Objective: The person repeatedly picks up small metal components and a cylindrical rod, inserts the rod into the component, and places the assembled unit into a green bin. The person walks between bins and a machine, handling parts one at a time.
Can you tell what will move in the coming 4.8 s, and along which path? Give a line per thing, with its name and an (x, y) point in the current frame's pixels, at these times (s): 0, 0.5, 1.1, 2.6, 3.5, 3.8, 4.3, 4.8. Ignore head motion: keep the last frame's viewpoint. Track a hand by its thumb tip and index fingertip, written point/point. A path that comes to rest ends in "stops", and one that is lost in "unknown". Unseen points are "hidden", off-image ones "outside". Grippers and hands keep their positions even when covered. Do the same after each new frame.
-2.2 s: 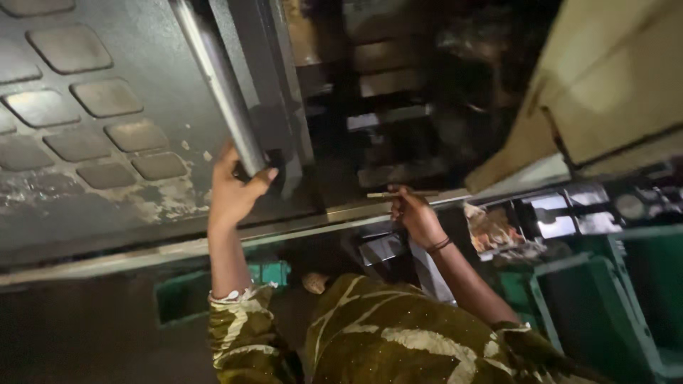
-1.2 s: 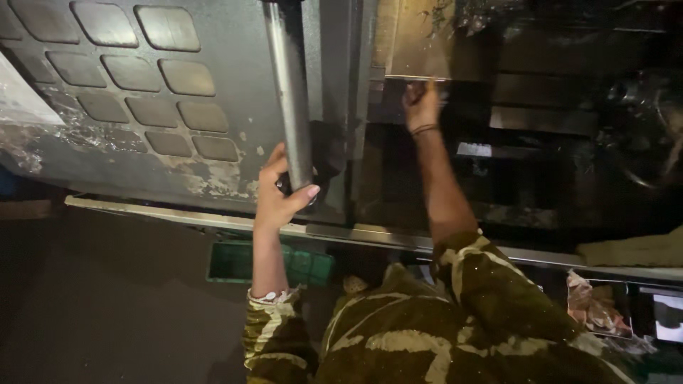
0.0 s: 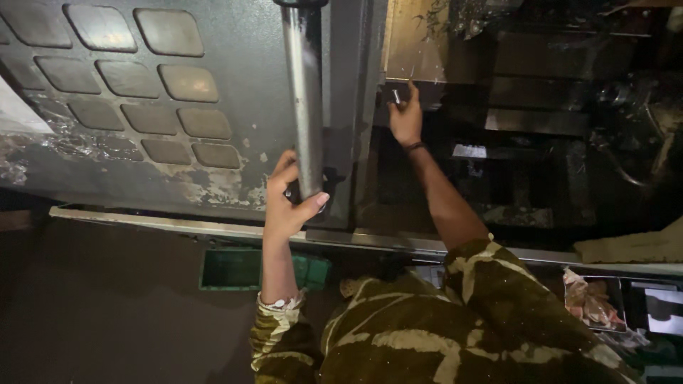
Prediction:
grey sliding machine door with handle: (189, 83) (191, 84) (175, 40) (574, 118) (600, 117) stops
metal rod with shiny end: (396, 97) (398, 101) (405, 108) outside (661, 364) (661, 358) (648, 329) (682, 321)
square slotted metal gauge plate: hidden hidden hidden hidden (565, 336) (564, 347) (546, 339) (534, 336)
square slotted metal gauge plate: hidden hidden hidden hidden (561, 340) (560, 351) (542, 340) (530, 337)
left hand: (325, 197)/(320, 179) (324, 201)/(321, 180) (321, 204)/(318, 185) outside/(662, 192) (567, 309)/(577, 312) (568, 324)/(583, 327) (554, 315)/(568, 322) (543, 313)/(560, 325)
right hand: (389, 99)/(409, 73) (391, 104)/(410, 74) (397, 112)/(412, 79) outside (653, 351)/(659, 346) (674, 375)/(668, 371) (646, 313)/(657, 318) (661, 320)/(675, 322)

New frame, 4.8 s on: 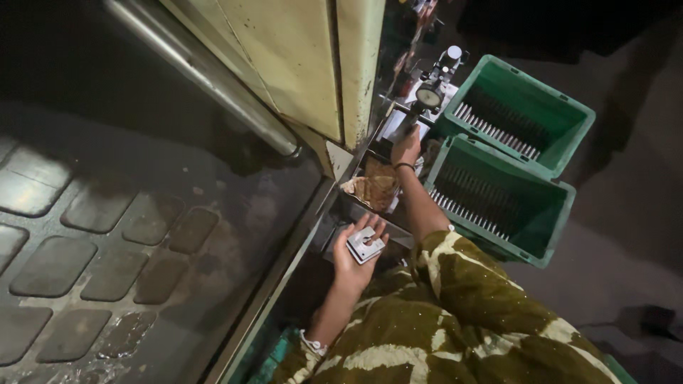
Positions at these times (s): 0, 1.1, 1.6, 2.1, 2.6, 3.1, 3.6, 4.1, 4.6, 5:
metal rod with shiny end: (410, 117) (410, 111) (411, 109) (411, 109) (415, 110) (411, 109) (382, 158) (389, 188) (383, 211) (399, 272)
square slotted metal gauge plate: (365, 244) (355, 239) (354, 238) (349, 233) (347, 236) (347, 232) (355, 218) (365, 232) (366, 255) (380, 339)
square slotted metal gauge plate: (364, 249) (354, 243) (354, 242) (348, 238) (347, 240) (347, 237) (355, 222) (369, 264) (384, 309) (397, 347)
left hand: (350, 227)/(367, 217) (336, 222)/(355, 211) (335, 222)/(354, 211) (328, 219)/(348, 206) (328, 222)/(346, 207) (326, 218)/(345, 204) (338, 209)/(349, 194) (349, 227)/(354, 216) (358, 254)/(349, 241) (375, 344)/(374, 330)
right hand: (404, 129)/(409, 122) (408, 120)/(420, 105) (402, 119)/(418, 106) (404, 117)/(422, 98) (406, 120)/(419, 103) (405, 115)/(418, 100) (369, 157)/(374, 147) (385, 198)/(379, 190) (382, 219)/(374, 207) (394, 282)/(378, 267)

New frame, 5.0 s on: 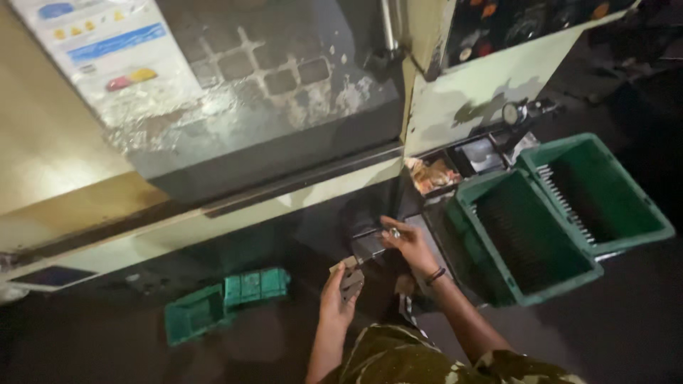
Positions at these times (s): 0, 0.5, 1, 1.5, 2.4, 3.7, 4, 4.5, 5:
metal rod with shiny end: (394, 233) (339, 272) (313, 257) (343, 193) (337, 141) (238, 190) (177, 257) (121, 368) outside
square slotted metal gauge plate: (345, 269) (307, 310) (296, 290) (323, 213) (323, 161) (241, 208) (194, 273) (144, 382) outside
square slotted metal gauge plate: (351, 285) (313, 335) (302, 318) (322, 238) (321, 187) (236, 236) (202, 309) outside hidden
left hand: (339, 266)/(346, 262) (300, 321)/(304, 306) (288, 302)/(291, 291) (309, 218)/(316, 213) (314, 170)/(316, 161) (216, 232)/(221, 225) (176, 319)/(180, 313) outside outside
right hand: (385, 234)/(382, 219) (343, 273)/(329, 256) (323, 270)/(313, 248) (347, 198)/(342, 193) (340, 142)/(335, 142) (240, 196)/(240, 199) (184, 265)/(186, 264) (131, 377)/(133, 376) outside

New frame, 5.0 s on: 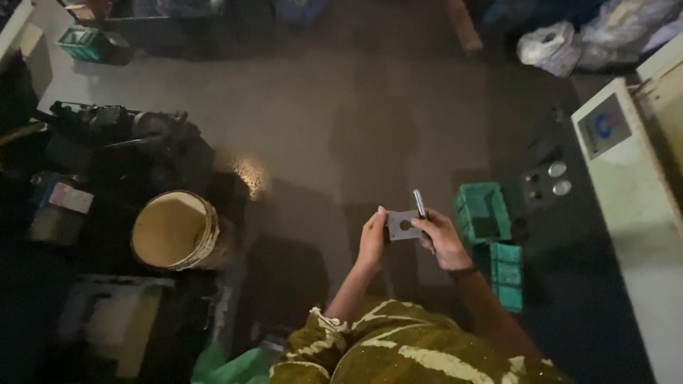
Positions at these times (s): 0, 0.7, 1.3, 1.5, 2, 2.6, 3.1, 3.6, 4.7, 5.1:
metal rod with shiny end: (422, 210) (357, 176) (373, 109) (381, 106) (373, 81) (324, 37) (304, 21) outside outside outside
square slotted metal gauge plate: (403, 225) (351, 189) (365, 118) (372, 114) (368, 88) (325, 41) (307, 30) outside outside outside
square slotted metal gauge plate: hidden hidden (364, 136) hidden hidden hidden hidden hidden hidden outside
left hand: (381, 207)/(397, 216) (332, 178)/(357, 184) (353, 104)/(370, 121) (362, 101)/(377, 119) (364, 76)/(374, 93) (320, 26)/(331, 43) (300, 24)/(315, 38) outside outside outside
right hand: (415, 221)/(416, 220) (355, 183)/(353, 182) (374, 113)/(373, 108) (379, 106)/(378, 110) (374, 81)/(378, 91) (326, 32)/(328, 42) (305, 17)/(311, 22) outside outside outside

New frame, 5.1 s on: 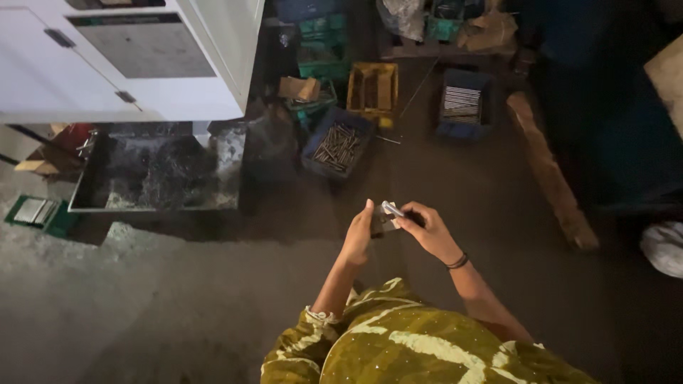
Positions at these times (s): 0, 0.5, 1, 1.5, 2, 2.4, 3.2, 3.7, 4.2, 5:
metal rod with shiny end: (399, 212) (386, 200) (395, 158) (464, 112) (516, 126) (543, 103) (576, 140) (570, 208) (600, 306) outside
square slotted metal gauge plate: (388, 215) (375, 206) (382, 163) (448, 123) (501, 132) (527, 97) (586, 99) (555, 170) (573, 251) (519, 351)
square slotted metal gauge plate: (378, 227) (374, 203) (371, 181) (428, 145) (485, 142) (506, 110) (555, 126) (557, 186) (586, 277) outside
left hand: (369, 203)/(388, 211) (363, 188)/(379, 202) (368, 152)/(381, 162) (436, 116)/(445, 128) (492, 125)/(497, 136) (519, 86)/(525, 96) (591, 85)/(596, 95) (585, 166)/(577, 183) (621, 253)/(611, 285) outside
right hand: (398, 222)/(397, 221) (382, 208)/(383, 206) (390, 164)/(394, 163) (456, 118)/(458, 123) (505, 130)/(504, 136) (522, 104)/(528, 107) (555, 129)/(558, 138) (554, 189)/(554, 200) (585, 279)/(584, 291) outside

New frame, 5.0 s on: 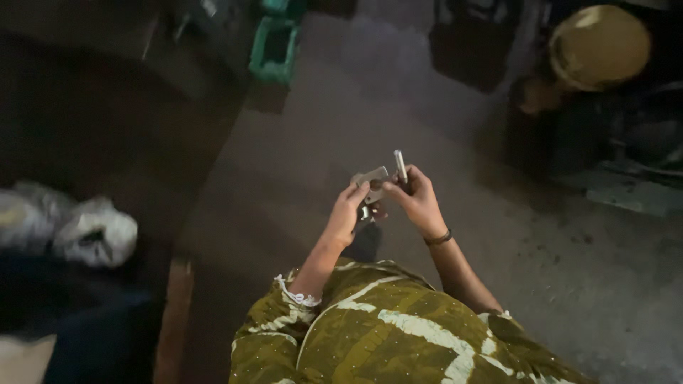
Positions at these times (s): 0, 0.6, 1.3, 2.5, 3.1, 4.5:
metal rod with shiny end: (401, 170) (467, 120) (458, 70) outside outside outside
square slotted metal gauge plate: (366, 210) (435, 135) (433, 101) outside outside hidden
square slotted metal gauge plate: (375, 183) (458, 122) (450, 80) outside outside outside
left hand: (364, 183)/(376, 185) (449, 114)/(457, 125) (440, 81)/(452, 90) outside outside outside
right hand: (388, 184)/(394, 182) (471, 126)/(470, 124) (464, 67)/(454, 78) outside outside outside

